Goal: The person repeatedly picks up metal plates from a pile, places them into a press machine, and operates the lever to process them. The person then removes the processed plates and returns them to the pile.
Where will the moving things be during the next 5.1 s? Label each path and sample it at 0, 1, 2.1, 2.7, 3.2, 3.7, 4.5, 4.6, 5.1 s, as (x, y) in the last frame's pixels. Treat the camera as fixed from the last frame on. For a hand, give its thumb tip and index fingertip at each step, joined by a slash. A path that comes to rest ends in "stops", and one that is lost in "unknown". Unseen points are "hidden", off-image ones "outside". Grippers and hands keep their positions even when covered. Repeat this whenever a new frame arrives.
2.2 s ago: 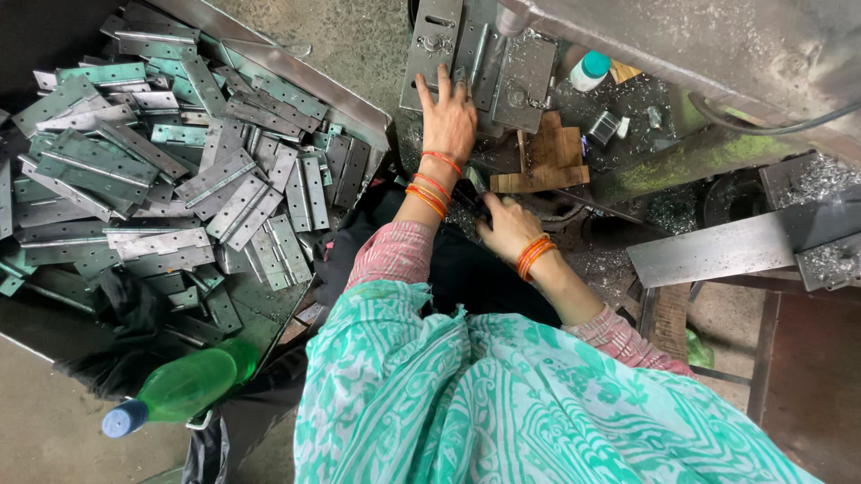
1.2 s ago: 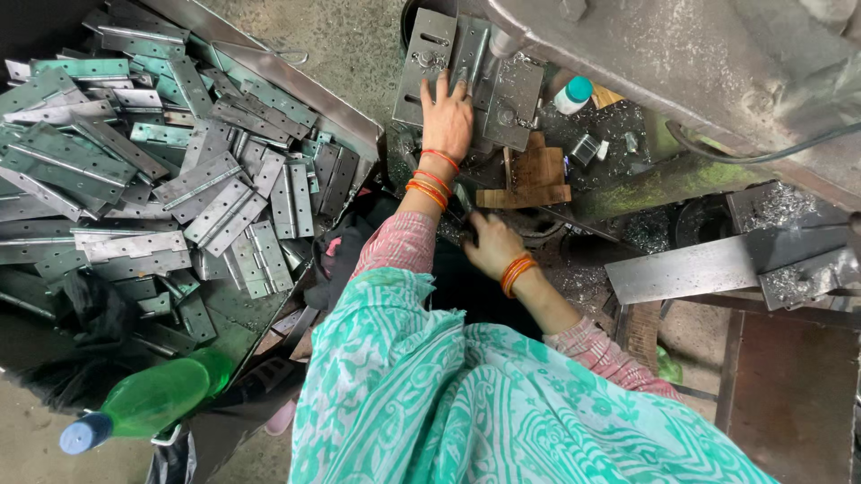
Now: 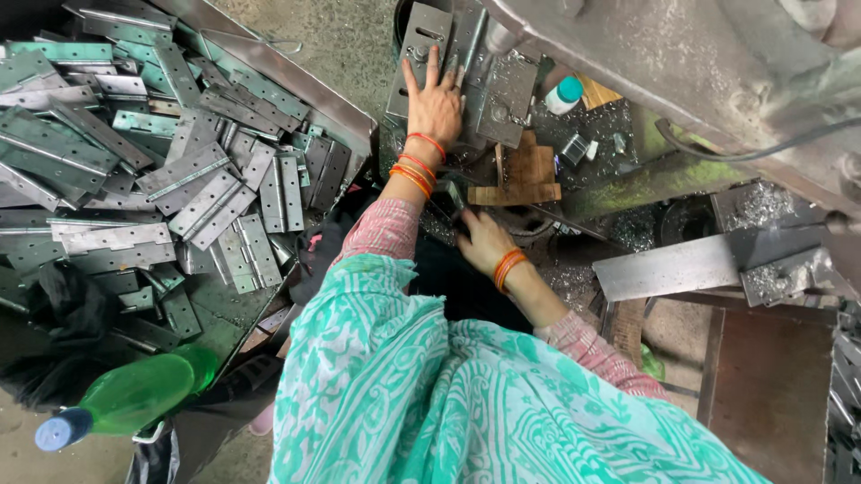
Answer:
press lever with black grip: (456, 199) (465, 178) (460, 180) (460, 196) (456, 189) (459, 200) (454, 192) (449, 191) (453, 202)
steel hinge plate: (472, 43) (466, 101) (462, 76) (461, 79) (462, 60) (465, 52) (461, 35) (457, 31) (460, 27)
left hand: (462, 97)/(457, 71) (462, 112)/(457, 94) (457, 130)/(455, 90) (453, 116)/(456, 85) (455, 100)/(457, 74) (464, 107)/(459, 86) (462, 94)/(453, 68) (461, 93)/(455, 59) (461, 84)/(452, 59)
right hand: (458, 237)/(461, 218) (467, 194)/(475, 166) (467, 219)/(472, 185) (466, 232)/(469, 208) (463, 232)/(461, 207) (458, 239)/(457, 216) (460, 229)/(451, 211) (456, 233)/(447, 214) (451, 239)/(448, 222)

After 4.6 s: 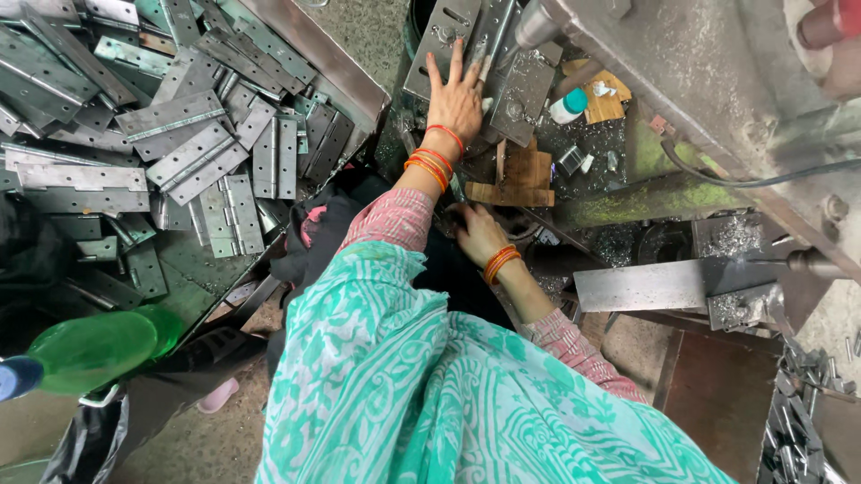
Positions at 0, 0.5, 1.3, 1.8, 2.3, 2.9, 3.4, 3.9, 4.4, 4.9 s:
press lever with black grip: (456, 190) (456, 201) (432, 183) (430, 180) (428, 183) (433, 189) (474, 191) (487, 188) (473, 218) (488, 195)
steel hinge plate: (499, 35) (501, 32) (461, 58) (461, 58) (461, 58) (461, 58) hidden hidden hidden hidden
steel hinge plate: (231, 215) (231, 215) (231, 215) (230, 206) (227, 208) (227, 210) (369, 109) (480, 112) (492, 95) (500, 93)
left hand: (484, 96)/(483, 64) (484, 89)/(479, 63) (281, 177)/(268, 158) (252, 241)/(233, 217) (257, 244)/(229, 225) (206, 241)/(177, 226) (349, 121)/(338, 77) (485, 164)/(483, 124) (481, 139)/(494, 114) (494, 144)/(493, 104)
right hand: (457, 231)/(450, 212) (450, 237)/(449, 220) (447, 215)/(448, 194) (445, 213)/(447, 192) (444, 217)/(444, 195) (444, 225)/(445, 202) (467, 236)/(472, 212) (476, 240)/(483, 202) (463, 264)/(471, 240) (480, 237)/(484, 207)

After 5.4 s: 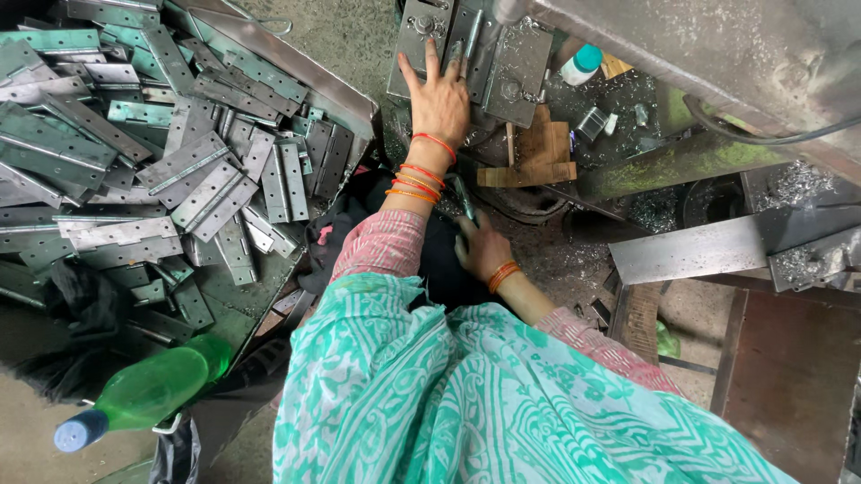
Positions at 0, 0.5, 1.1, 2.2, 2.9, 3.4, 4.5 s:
press lever with black grip: (463, 199) (460, 175) (459, 177) (458, 196) (457, 163) stops
steel hinge plate: (471, 46) (475, 34) (476, 26) (479, 24) (455, 66) (459, 76) (457, 87)
left hand: (462, 91)/(459, 64) (462, 79)/(463, 56) (465, 79)/(460, 57) (466, 71)/(464, 49) (450, 123)/(443, 103) (454, 95)/(450, 72) (453, 143)/(450, 85)
right hand: (458, 239)/(460, 215) (463, 214)/(466, 197) (462, 215)/(459, 197) (452, 236)/(451, 223) (461, 197)/(451, 184) (467, 176)/(472, 150) (476, 139)/(467, 124)

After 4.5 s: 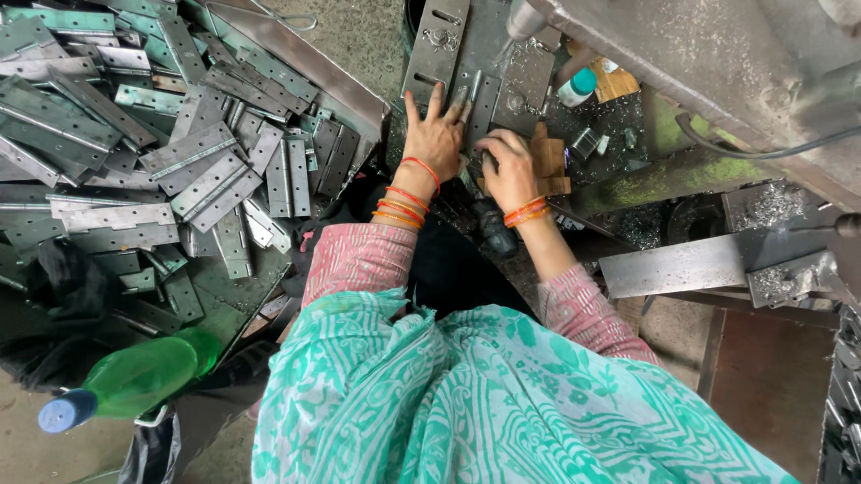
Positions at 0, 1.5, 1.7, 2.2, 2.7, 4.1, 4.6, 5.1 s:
press lever with black grip: (470, 181) (462, 191) (462, 212) (457, 198) (455, 206) (433, 184) (456, 186) (461, 180)
steel hinge plate: (472, 108) (480, 54) (485, 45) (476, 44) (467, 43) (458, 39) hidden hidden
steel hinge plate: (191, 157) (191, 157) (191, 157) (191, 157) (191, 157) (207, 195) (303, 140) (472, 94)
left hand: (465, 161)/(465, 105) (469, 96)/(470, 76) (474, 91)/(477, 68) (466, 99)/(460, 77) (455, 99)/(447, 68) (250, 232)/(209, 203) (299, 154)/(274, 108) (463, 128)/(455, 91)
right hand: (488, 158)/(480, 143) (472, 230)/(473, 208) (461, 247)/(461, 227) (465, 231)/(465, 209) (456, 233)/(453, 217) (456, 214)/(453, 197) (460, 220)/(458, 202) (464, 220)/(463, 200)

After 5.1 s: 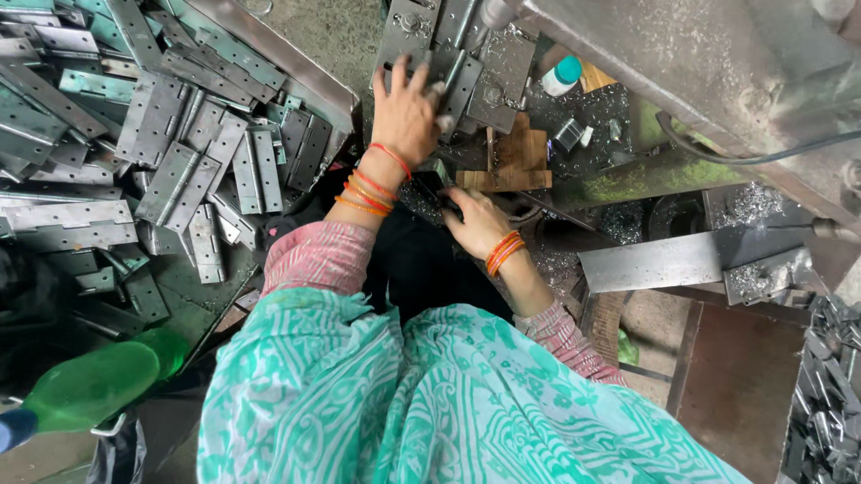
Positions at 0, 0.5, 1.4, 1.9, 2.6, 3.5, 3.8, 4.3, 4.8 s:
press lever with black grip: (441, 173) (440, 179) (432, 183) (434, 185) (435, 189) (430, 218) (432, 193) (440, 202) (424, 185)
steel hinge plate: (452, 86) (447, 80) (446, 62) (445, 59) (448, 49) (454, 51) (452, 45) (468, 23) (437, 54)
left hand: (444, 121)/(435, 82) (423, 139)/(432, 104) (432, 107)/(431, 82) (431, 102)/(430, 83) (440, 97)/(441, 71) (443, 100)/(442, 79) (448, 105)/(442, 75) (457, 70)/(452, 44) (429, 114)/(424, 100)
right hand: (444, 213)/(442, 194) (441, 214)/(439, 195) (440, 225)/(436, 207) (442, 221)/(445, 199) (446, 229)/(445, 209) (429, 248)/(424, 235) (440, 230)/(432, 214) (433, 243)/(426, 231) (439, 216)/(426, 204)

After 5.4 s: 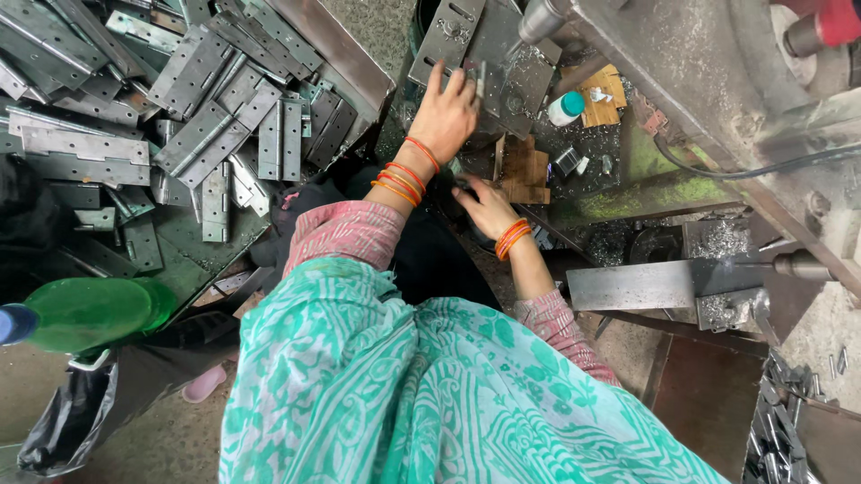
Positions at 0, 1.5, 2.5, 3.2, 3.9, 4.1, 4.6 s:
press lever with black grip: (456, 171) (454, 191) (459, 173) (463, 178) (461, 179) (453, 196) (441, 167)
steel hinge plate: (478, 83) (486, 79) (486, 59) (503, 39) (502, 37) (503, 22) (487, 33)
left hand: (471, 110)/(468, 98) (474, 123)/(469, 96) (469, 104)/(471, 82) (486, 82)/(487, 62) (486, 86)/(485, 64) (489, 72)/(484, 53) (430, 84)/(420, 65)
right hand: (457, 191)/(460, 175) (456, 227)/(456, 207) (467, 211)/(466, 193) (468, 209)/(466, 193) (467, 210)/(461, 196) (446, 227)/(442, 218) (461, 202)/(459, 182)

